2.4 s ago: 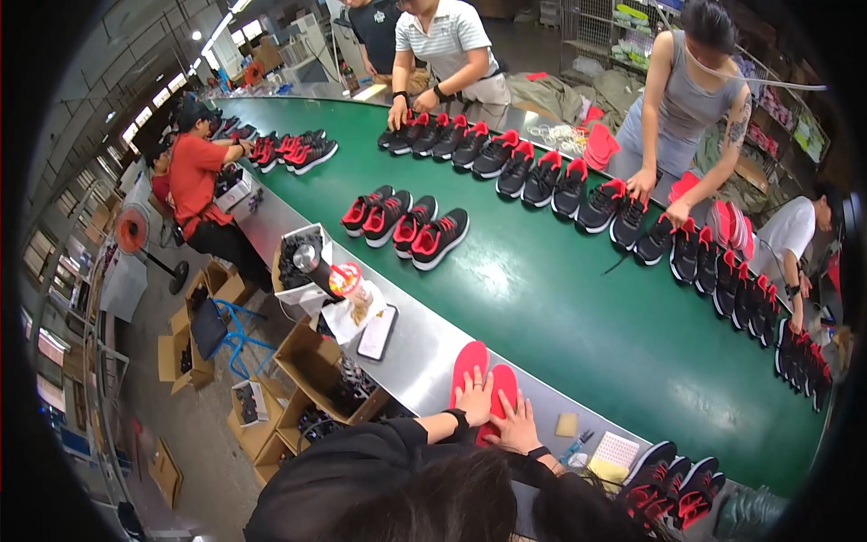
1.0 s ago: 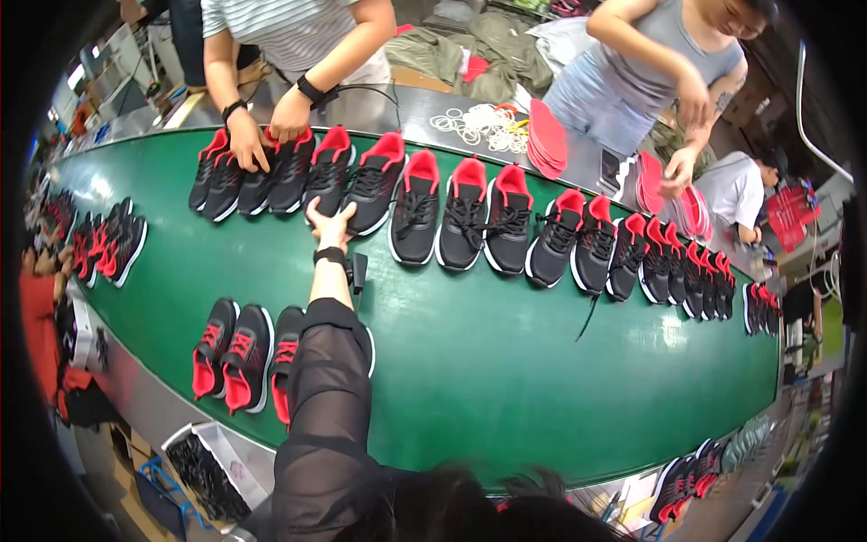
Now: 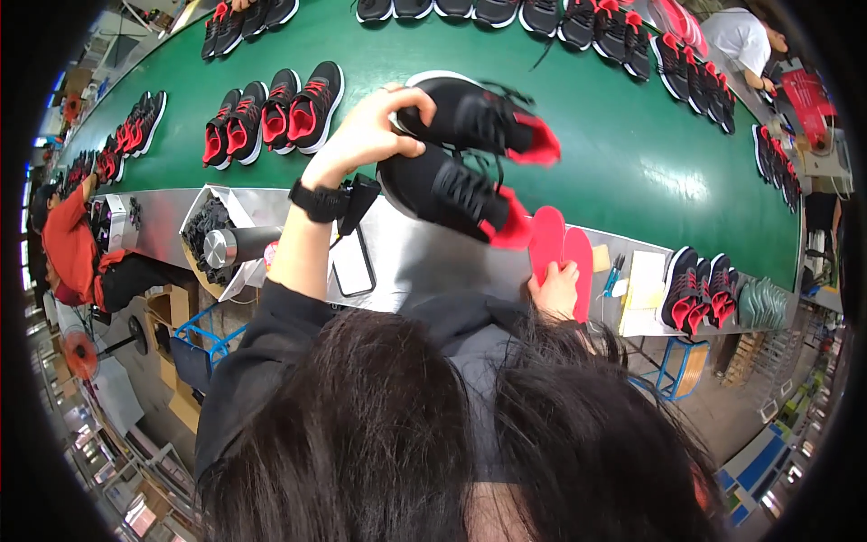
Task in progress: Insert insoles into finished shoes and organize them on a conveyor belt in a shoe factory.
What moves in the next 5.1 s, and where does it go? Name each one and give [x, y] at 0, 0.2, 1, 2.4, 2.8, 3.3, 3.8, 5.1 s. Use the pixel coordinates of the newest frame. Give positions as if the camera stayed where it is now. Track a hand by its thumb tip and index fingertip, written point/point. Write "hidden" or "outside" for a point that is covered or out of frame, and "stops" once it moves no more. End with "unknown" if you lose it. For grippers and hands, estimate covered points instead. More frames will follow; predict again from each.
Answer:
black and red sneaker: [451, 194] [446, 251] [430, 246] [420, 230] [416, 237] [416, 237] [406, 224] [401, 244]
black and red sneaker: [477, 119] [510, 223] [490, 238] [467, 233] [465, 234] [465, 234] [457, 238] [450, 246]
left hand: [414, 149]/[421, 119] [439, 184]/[464, 170] [425, 286]/[422, 259] [403, 270]/[390, 247] [395, 284]/[390, 262] [397, 303]/[382, 282] [445, 288]/[431, 264] [457, 303]/[450, 286]
right hand: [535, 278]/[550, 272] [549, 275]/[563, 272] [509, 259]/[503, 237] [493, 261]/[498, 242] [542, 306]/[546, 278] [554, 298]/[563, 271] [545, 302]/[552, 275] [563, 283]/[581, 269]

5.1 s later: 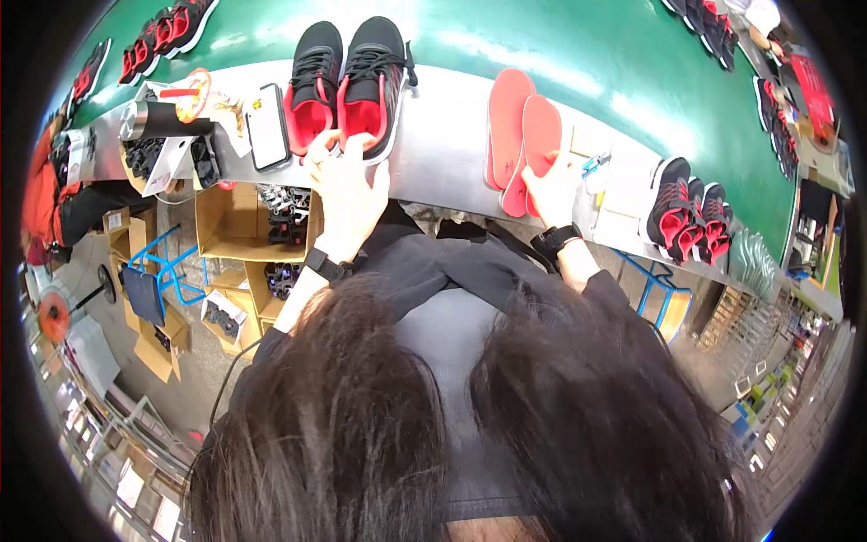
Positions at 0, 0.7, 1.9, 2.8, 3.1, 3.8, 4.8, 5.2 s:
black and red sneaker: [313, 89] [306, 68] [312, 88] [312, 88] [312, 88] [308, 69] [303, 89] [305, 109]
black and red sneaker: [371, 89] [366, 88] [368, 85] [368, 85] [368, 85] [343, 61] [165, 92] [165, 92]
red insole: [536, 149] [529, 121] stops
red insole with white underside: hidden hidden [457, 59] [553, 134] [524, 123] stops
left hand: [381, 167]/[370, 140] [343, 113]/[343, 85] [442, 105]/[444, 81] [525, 222]/[524, 203] [430, 157]/[432, 143] [317, 114]/[324, 81] [336, 148]/[328, 137] [311, 174]/[308, 158]
right hand: [528, 170]/[550, 155] [560, 136]/[582, 125] [513, 159]/[519, 136] [502, 154]/[497, 128] [519, 158]/[512, 124] [372, 115]/[368, 79] [316, 98]/[317, 98] [324, 138]/[310, 116]

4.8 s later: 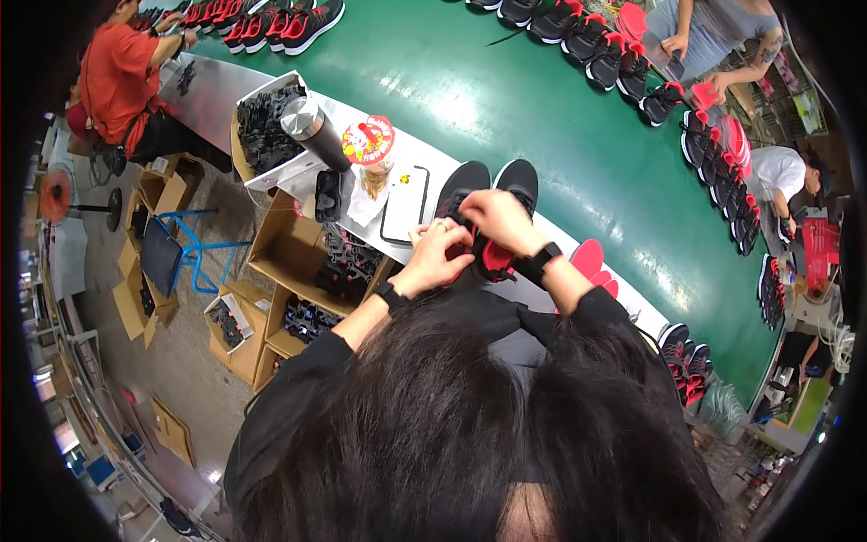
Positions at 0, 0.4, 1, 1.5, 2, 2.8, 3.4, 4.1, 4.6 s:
black and red sneaker: [461, 198] [452, 213] [453, 210] [455, 217] [454, 210] [453, 207] [454, 209] [450, 218] [450, 218]
left hand: [468, 260]/[466, 248] [439, 270]/[443, 257] [453, 259]/[444, 257] [452, 242]/[440, 245] [433, 246]/[438, 236] [468, 251]/[456, 253] [444, 259]/[445, 252] [508, 280]/[510, 265] [505, 276]/[506, 268]
right hand: [470, 212]/[467, 211] [453, 242]/[451, 219] [465, 217]/[467, 207] [477, 249]/[479, 244] [453, 259]/[446, 237] [506, 266]/[519, 242] [501, 282]/[498, 276] [513, 237]/[510, 234] [511, 245]/[507, 234]

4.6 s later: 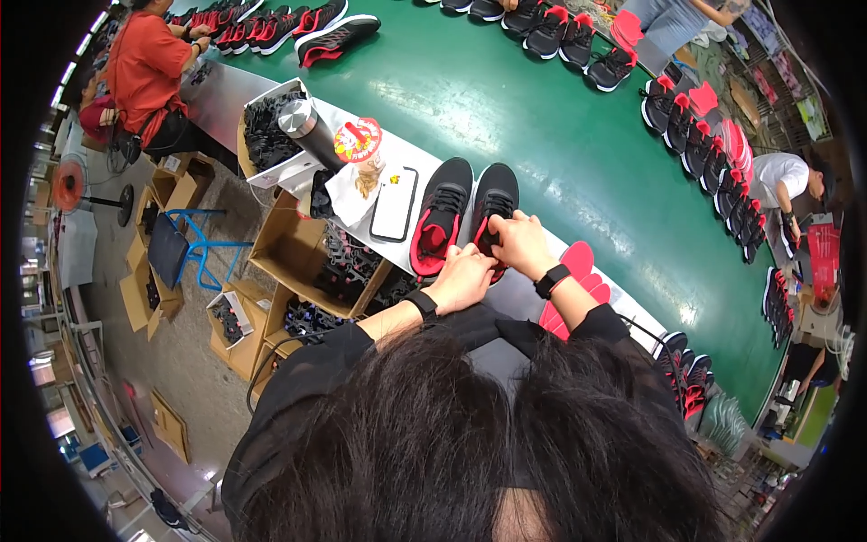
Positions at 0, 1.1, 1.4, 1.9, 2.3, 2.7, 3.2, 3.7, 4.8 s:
black and red sneaker: [440, 215] [437, 209] [454, 213] [471, 108] [432, 48] stops
black and red sneaker: [493, 211] [487, 222] [497, 231] [504, 147] [464, 67] [454, 69] stops
black and red sneaker: hidden outside outside outside outside outside outside outside [514, 253]
black and red sneaker: hidden outside outside outside outside outside outside outside [571, 271]
left hand: [491, 274]/[493, 268] [459, 286]/[463, 249] [484, 302]/[476, 278] [484, 180]/[487, 156] [440, 104]/[432, 85] [480, 22]/[466, 10] outside outside [485, 285]/[494, 284]
right hand: [499, 244]/[496, 234] [490, 253]/[512, 229] [492, 279]/[511, 243] [532, 192]/[525, 170] [495, 212]/[492, 206] [494, 246]/[494, 239] [516, 142]/[512, 143] [543, 228]/[548, 216] [577, 296]/[564, 292]

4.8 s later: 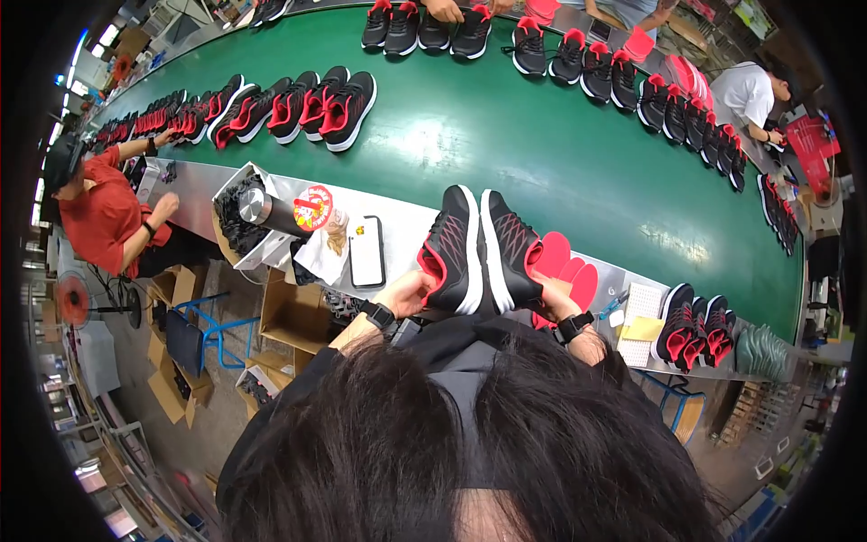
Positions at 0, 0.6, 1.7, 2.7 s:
black and red sneaker: [451, 251] [436, 195] [359, 104] [467, 129]
black and red sneaker: [511, 251] [512, 202] [413, 127] [503, 129]
left hand: [433, 287]/[442, 283] [414, 238]/[397, 200] [370, 134]/[362, 122] [471, 107]/[465, 100]
right hand: [523, 272]/[513, 273] [521, 250]/[548, 213] [438, 175]/[443, 131] [507, 175]/[507, 148]

